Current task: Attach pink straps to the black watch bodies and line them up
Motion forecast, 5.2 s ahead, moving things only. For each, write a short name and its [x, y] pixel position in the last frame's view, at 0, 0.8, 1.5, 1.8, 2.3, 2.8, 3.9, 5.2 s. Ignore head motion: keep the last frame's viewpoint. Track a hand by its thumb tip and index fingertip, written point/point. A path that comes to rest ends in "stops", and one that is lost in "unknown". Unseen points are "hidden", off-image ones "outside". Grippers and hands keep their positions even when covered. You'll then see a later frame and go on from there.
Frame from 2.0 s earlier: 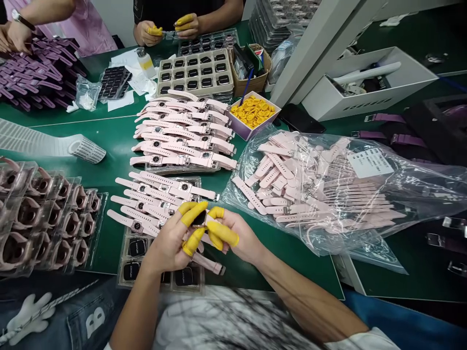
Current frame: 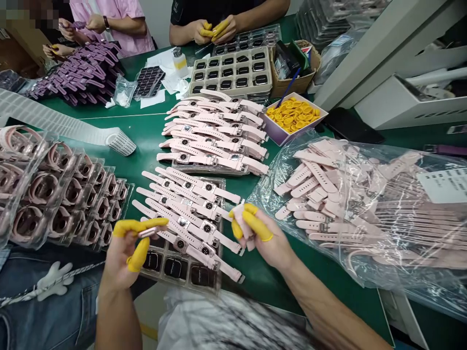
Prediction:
black watch body: hidden [219, 209] [222, 211] [222, 212] [189, 196] [211, 204] [223, 212] [240, 233]
pink watch strap: [243, 224] [233, 224] [233, 224] [232, 224] [208, 214] [228, 227] hidden hidden
right hand: [242, 212]/[233, 217] [230, 217]/[229, 226] [230, 217]/[229, 226] [228, 215]/[228, 228] [222, 223]/[219, 234] [233, 217]/[233, 222] [230, 215]/[233, 229] [233, 233]/[237, 242]

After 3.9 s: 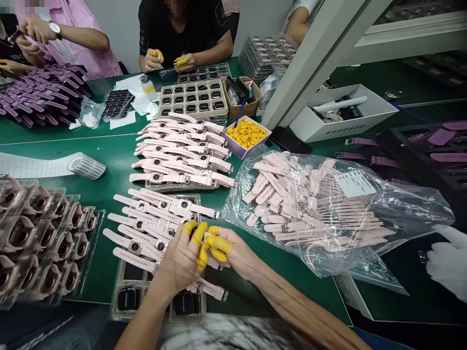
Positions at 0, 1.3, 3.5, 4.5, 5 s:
black watch body: [196, 233] [204, 253] [131, 276] [129, 271] [129, 271]
black watch body: [187, 303] [187, 303] [187, 303] [180, 307] [198, 224]
pink watch strap: hidden hidden hidden [232, 235] [215, 248]
left hand: [201, 245]/[209, 222] [204, 268]/[213, 238] [105, 282]/[116, 281] [173, 317]/[184, 300] [200, 227]/[207, 212]
right hand: [205, 234]/[210, 247] [208, 253]/[214, 262] unknown

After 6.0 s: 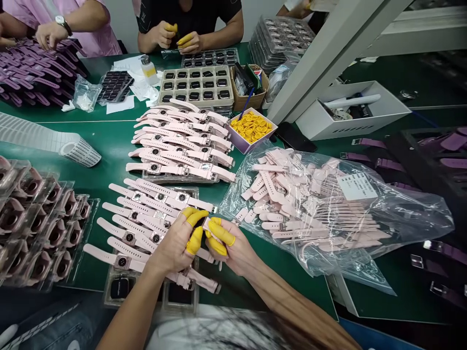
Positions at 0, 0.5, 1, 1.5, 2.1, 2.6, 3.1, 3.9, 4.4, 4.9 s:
black watch body: [201, 223] [199, 223] [159, 202] [201, 225] [206, 227] [174, 245] [179, 299] stops
black watch body: hidden hidden hidden hidden hidden hidden hidden [148, 298] [195, 229] [197, 229]
pink watch strap: [214, 235] [215, 234] [189, 236] [206, 252] hidden hidden hidden hidden hidden hidden
pink watch strap: hidden hidden hidden hidden hidden hidden [231, 231] [236, 252] [203, 246] [207, 238]
left hand: [200, 230]/[213, 212] [201, 231]/[207, 210] [169, 202]/[167, 197] [198, 231]/[215, 213] [204, 235]/[218, 216] [146, 251]/[160, 243] [148, 295]/[159, 290] [139, 306]/[148, 301] [191, 237]/[209, 223] [196, 238]/[210, 216]
right hand: [210, 222]/[210, 235] [208, 224]/[208, 236] [210, 228]/[212, 236] [207, 231]/[210, 239] [210, 230]/[213, 239] [211, 256]/[210, 260] [215, 302]/[215, 303] [231, 253]/[229, 251] [198, 243]/[197, 247] [204, 231]/[205, 241]

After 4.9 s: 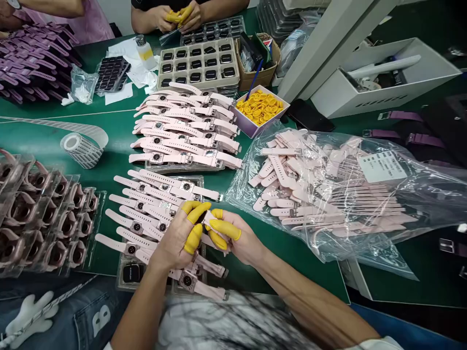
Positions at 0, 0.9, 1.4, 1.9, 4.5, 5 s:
black watch body: [202, 218] [144, 203] [201, 215] [206, 222] hidden hidden
black watch body: [131, 273] [131, 273] [131, 273] [131, 273] [213, 212] [213, 213]
pink watch strap: [212, 226] [183, 219] hidden hidden hidden hidden
left hand: [201, 226]/[214, 204] [162, 197]/[158, 192] [199, 222]/[213, 203] [205, 229]/[215, 207] [212, 221]/[226, 204] [215, 222]/[226, 200]

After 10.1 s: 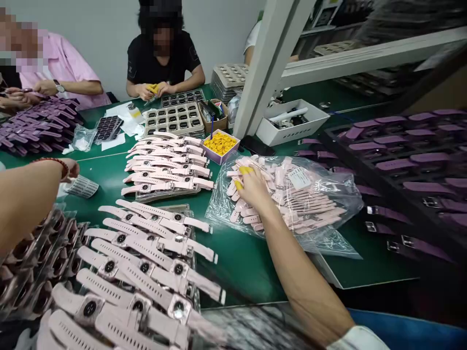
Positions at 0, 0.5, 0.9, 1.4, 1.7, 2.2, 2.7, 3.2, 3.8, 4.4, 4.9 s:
black watch body: hidden hidden [177, 213] [177, 213] [177, 213] [175, 217] [188, 210] [190, 206] [180, 205] [175, 200] [183, 205]
clear tray of pink watches: hidden [177, 198] [169, 158] stops
pink watch strap: hidden hidden hidden hidden [240, 181] [211, 205] [200, 223] [205, 223] [205, 226] [191, 226] [192, 229]
right hand: [237, 178]/[236, 167] [235, 183]/[230, 169] [236, 182]/[232, 169] [237, 181]/[232, 174] [236, 182]/[235, 179] [209, 203]/[207, 208] [193, 218]/[193, 225] [197, 211]/[201, 219] [195, 215]/[195, 223] [196, 214]/[199, 221] [197, 212]/[200, 219]

